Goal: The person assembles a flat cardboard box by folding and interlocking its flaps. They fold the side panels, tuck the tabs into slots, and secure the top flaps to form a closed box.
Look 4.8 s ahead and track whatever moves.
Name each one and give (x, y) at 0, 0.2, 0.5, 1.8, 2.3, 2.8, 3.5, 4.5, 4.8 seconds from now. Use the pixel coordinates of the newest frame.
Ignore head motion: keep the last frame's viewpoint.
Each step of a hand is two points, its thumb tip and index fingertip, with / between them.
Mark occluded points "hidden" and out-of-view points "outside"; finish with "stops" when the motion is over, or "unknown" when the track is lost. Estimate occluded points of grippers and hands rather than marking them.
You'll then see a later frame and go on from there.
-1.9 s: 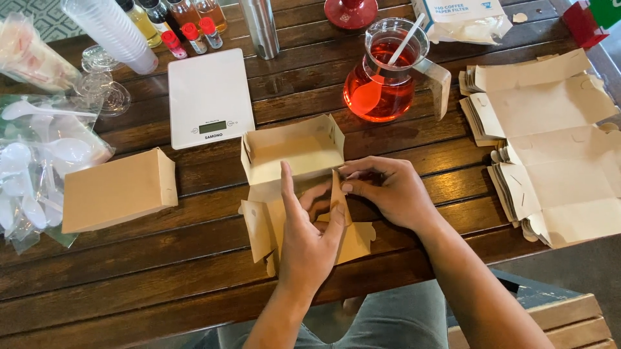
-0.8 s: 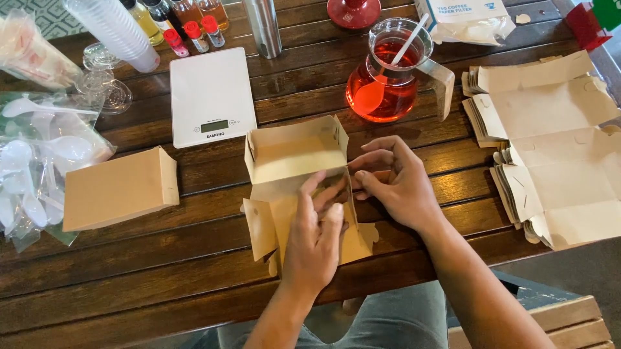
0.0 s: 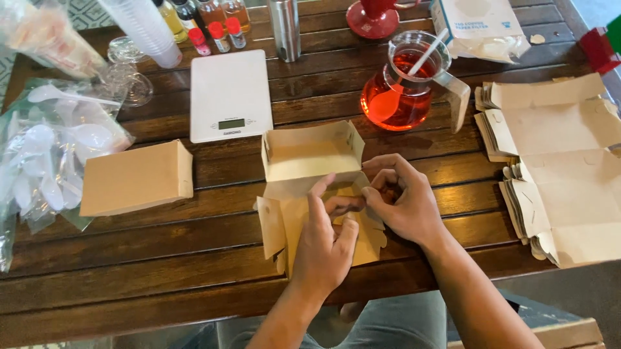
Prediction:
left hand: (348, 218)/(336, 177) (353, 215)/(340, 182) (348, 217)/(334, 185) (250, 196)/(241, 149) (242, 192)/(250, 154) (260, 201)/(257, 163) (272, 203)/(256, 161) stops
right hand: (366, 189)/(365, 170) (369, 192)/(368, 170) (362, 194)/(365, 172) (391, 170)/(402, 165) (243, 245)/(262, 222) (292, 221)/(292, 193) (294, 217)/(294, 192) stops

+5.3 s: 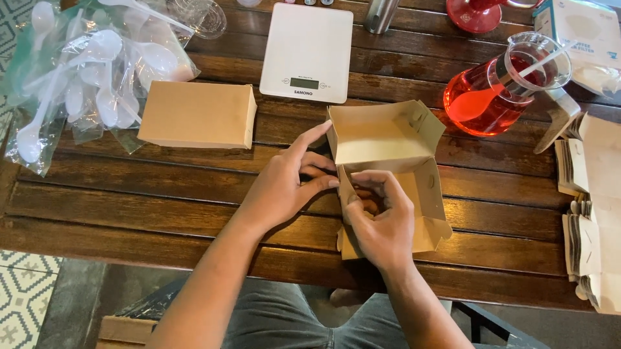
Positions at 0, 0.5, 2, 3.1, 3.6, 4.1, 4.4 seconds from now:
left hand: (336, 181)/(328, 124) (332, 179)/(322, 117) (353, 189)/(329, 108) (394, 210)/(382, 155) (348, 250)/(342, 190) (346, 248)/(342, 190) (342, 244)/(342, 190)
right hand: (355, 200)/(355, 179) (347, 195)/(340, 182) (424, 177)/(463, 134) (447, 208)/(463, 178) (439, 256)/(448, 196) (430, 248)/(436, 202) (434, 244)/(433, 204)

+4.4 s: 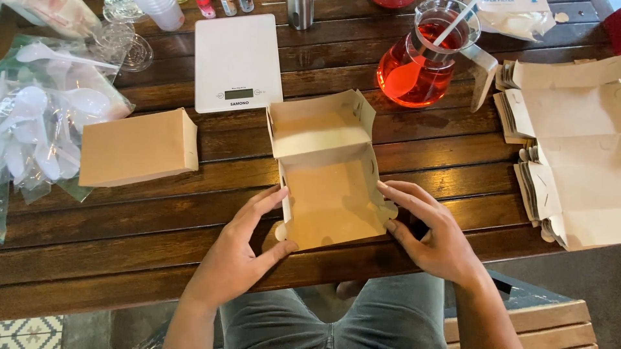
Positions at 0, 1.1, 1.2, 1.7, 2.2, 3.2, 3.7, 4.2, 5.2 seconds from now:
brown cardboard takeaway box: (326, 167) (323, 157) (323, 157) (323, 156) (323, 158) (323, 154) (320, 149) stops
left hand: (295, 244)/(287, 190) (385, 187)/(362, 143) (377, 188)/(352, 132) (367, 188)/(333, 126) (363, 186)/(333, 127) (368, 186)/(335, 124) (359, 183)/(321, 120) (357, 181)/(314, 120) (377, 195)/(328, 120)
right hand: (388, 222)/(378, 185) (382, 197)/(370, 168) (383, 196)/(377, 159) (372, 190)/(368, 185) (386, 220)/(395, 199) (370, 210)/(368, 187) stops

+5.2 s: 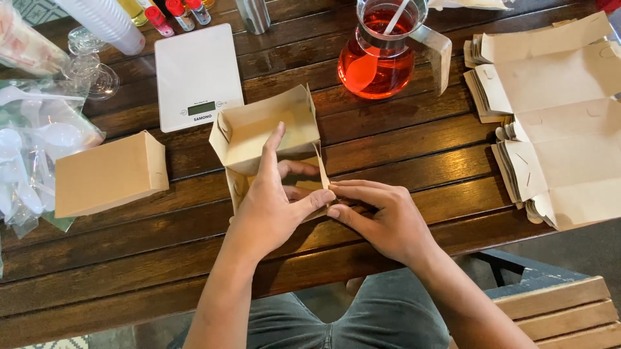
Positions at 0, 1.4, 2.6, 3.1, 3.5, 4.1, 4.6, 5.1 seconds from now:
brown cardboard takeaway box: (272, 155) (275, 155) (274, 165) (262, 179) (265, 184) (259, 181) (258, 177) (259, 176)
left hand: (334, 195)/(281, 124) (335, 186)/(279, 121) (234, 208)/(239, 198) (283, 223)/(295, 201) (295, 219)/(305, 189) (298, 210)/(308, 204) (292, 205)/(289, 166) (294, 205)/(277, 159)
right hand: (330, 211)/(328, 189) (331, 221)/(327, 188) (340, 220)/(339, 210) (324, 233)/(334, 206) (336, 206)/(336, 186) (327, 200)/(339, 191) (332, 194)/(344, 196) (332, 200)/(336, 207)

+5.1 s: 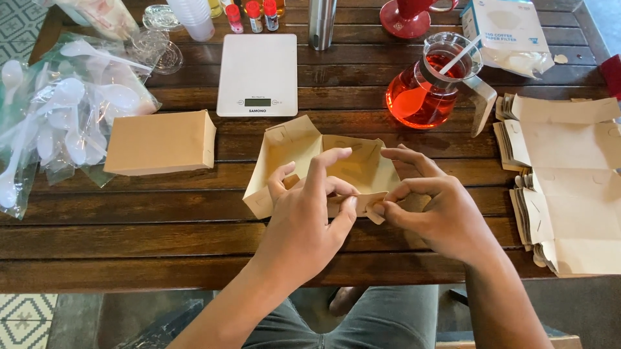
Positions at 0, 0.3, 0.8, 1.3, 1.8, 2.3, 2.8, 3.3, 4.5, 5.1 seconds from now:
brown cardboard takeaway box: (321, 171) (320, 168) (318, 170) (319, 170) (322, 174) (317, 185) (324, 192) (323, 190) (333, 173) (335, 200)
left hand: (352, 202)/(349, 158) (357, 203)/(355, 153) (356, 206)/(363, 154) (353, 208)/(361, 153) (359, 223)/(375, 161) (343, 231)/(373, 191) (320, 244)/(382, 211) (301, 238)/(361, 208) (294, 146)/(262, 116) (270, 209)/(262, 148)
right hand: (379, 206)/(381, 213) (377, 206)/(379, 205) (376, 206)/(382, 197) (371, 224)/(383, 169) (369, 224)/(378, 181) (385, 181)/(389, 151) (372, 176)/(367, 160) (374, 182)/(363, 153) (390, 135)/(383, 139) (397, 213)/(398, 157)

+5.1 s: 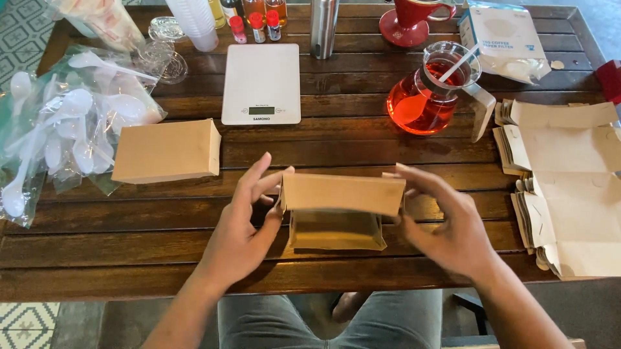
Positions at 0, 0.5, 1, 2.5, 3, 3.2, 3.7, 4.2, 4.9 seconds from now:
brown cardboard takeaway box: (340, 207) (338, 214) (341, 95) (330, 124) (332, 126) (335, 125) (336, 124) (333, 117) (331, 119)
left hand: (276, 216)/(268, 156) (298, 247)/(301, 207) (331, 172)/(294, 78) (327, 129)/(313, 91) (324, 132)/(312, 95) (325, 132)/(312, 97) (324, 132)/(312, 99) (327, 132)/(313, 98) (324, 127)/(311, 95)
right hand: (401, 218)/(401, 163) (379, 252)/(395, 188) (334, 189)/(376, 67) (352, 124)/(350, 111) (346, 133)/(375, 111) (347, 135)/(394, 96) (339, 137)/(378, 103) (349, 128)/(354, 123) (341, 130)/(347, 121)

